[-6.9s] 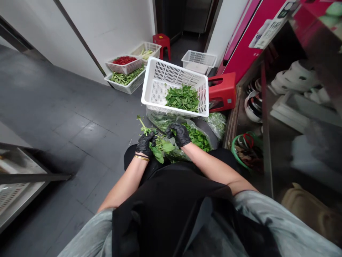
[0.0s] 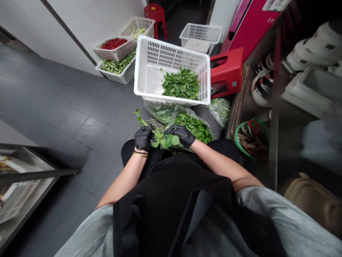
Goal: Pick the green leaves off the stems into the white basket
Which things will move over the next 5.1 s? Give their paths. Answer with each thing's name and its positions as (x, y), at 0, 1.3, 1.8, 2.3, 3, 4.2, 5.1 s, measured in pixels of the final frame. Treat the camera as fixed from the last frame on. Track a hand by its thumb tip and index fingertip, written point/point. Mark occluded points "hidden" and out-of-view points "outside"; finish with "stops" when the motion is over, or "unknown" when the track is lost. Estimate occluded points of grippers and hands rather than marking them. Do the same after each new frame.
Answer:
leafy green stem: (156, 135) (150, 119) hidden hidden hidden hidden hidden
bunch of leafy green stems: hidden hidden hidden hidden (184, 121) (171, 125) (167, 134)
left hand: (151, 124)/(151, 130) (151, 115)/(150, 117) (146, 116)/(147, 118) (143, 112)/(146, 112) (160, 126)/(161, 127) unknown
right hand: (168, 133)/(167, 135) (152, 120)/(154, 121) unknown

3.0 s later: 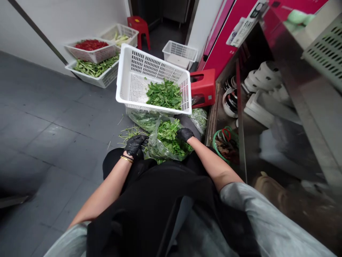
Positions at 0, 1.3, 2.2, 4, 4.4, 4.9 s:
bunch of leafy green stems: (170, 131) (158, 136) (154, 147) (129, 136) (135, 146) (136, 162)
right hand: (177, 138)/(177, 136) (173, 123)/(174, 125) (158, 143)/(163, 145) (157, 107)/(156, 108) (147, 127)/(146, 124) (157, 145)/(163, 145)

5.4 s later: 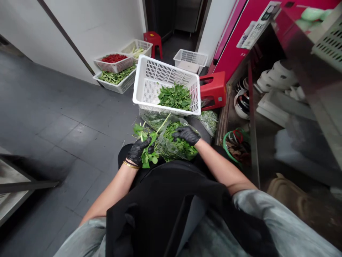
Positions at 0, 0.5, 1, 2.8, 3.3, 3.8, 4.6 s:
bunch of leafy green stems: (150, 145) (156, 146) (156, 143) (127, 124) (149, 132) (162, 138) (163, 142)
left hand: (153, 141)/(152, 144) (161, 142)/(160, 139) (161, 139)/(158, 140) (134, 120)/(135, 124) (152, 130)/(156, 130) (159, 140)/(157, 143) (163, 144)/(162, 141)

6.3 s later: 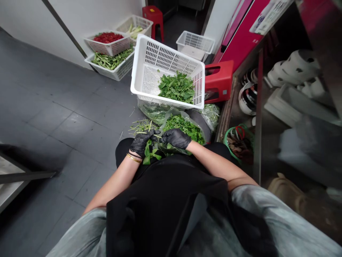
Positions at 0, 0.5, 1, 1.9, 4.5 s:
bunch of leafy green stems: (152, 148) (156, 146) (154, 134) (155, 143) hidden
left hand: (155, 132)/(156, 133) (148, 129)/(150, 128) (150, 133)/(149, 133) (153, 149)/(152, 150) (145, 118)/(145, 119)
right hand: (160, 140)/(162, 140) (161, 121)/(162, 125) (152, 125)/(157, 127) (166, 135)/(167, 141) unknown

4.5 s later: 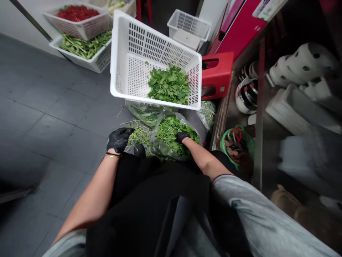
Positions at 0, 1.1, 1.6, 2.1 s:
bunch of leafy green stems: hidden (152, 155) (151, 161) (149, 164)
left hand: (132, 130)/(132, 130) (159, 157)/(159, 156) (150, 162)/(154, 169) (151, 161)/(154, 166)

